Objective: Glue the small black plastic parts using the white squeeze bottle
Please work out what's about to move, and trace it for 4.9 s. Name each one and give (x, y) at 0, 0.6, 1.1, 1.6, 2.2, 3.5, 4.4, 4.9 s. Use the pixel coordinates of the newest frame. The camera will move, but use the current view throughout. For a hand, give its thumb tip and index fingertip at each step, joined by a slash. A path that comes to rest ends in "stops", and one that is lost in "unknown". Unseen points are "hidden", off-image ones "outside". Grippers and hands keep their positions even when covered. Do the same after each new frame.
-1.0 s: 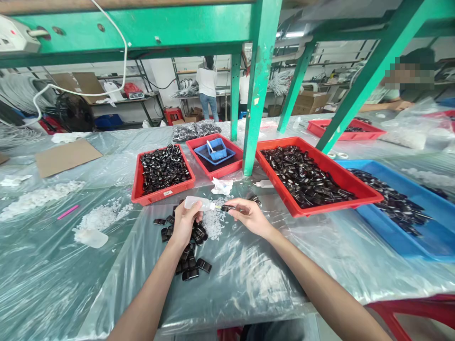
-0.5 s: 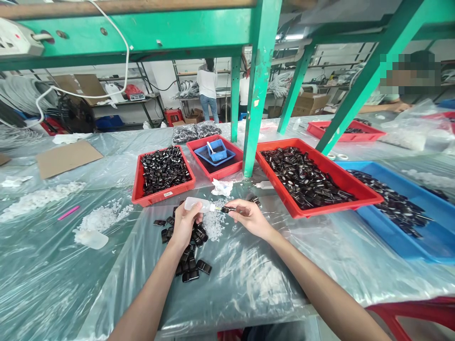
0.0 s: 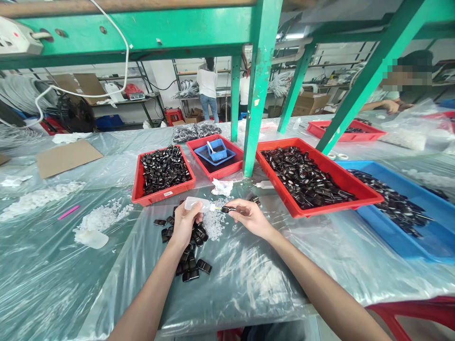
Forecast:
small black plastic part: (228, 209) (229, 208) (228, 209) (228, 209) (254, 201) hidden hidden hidden
small black plastic part: hidden hidden hidden hidden hidden (230, 219) (230, 208) (230, 208)
right hand: (227, 212)/(224, 207) (228, 211)/(225, 207) (227, 212)/(225, 208) (227, 213)/(227, 208) (260, 202)/(252, 199) (228, 222)/(225, 222) (225, 210)/(224, 206) (225, 211)/(224, 208)

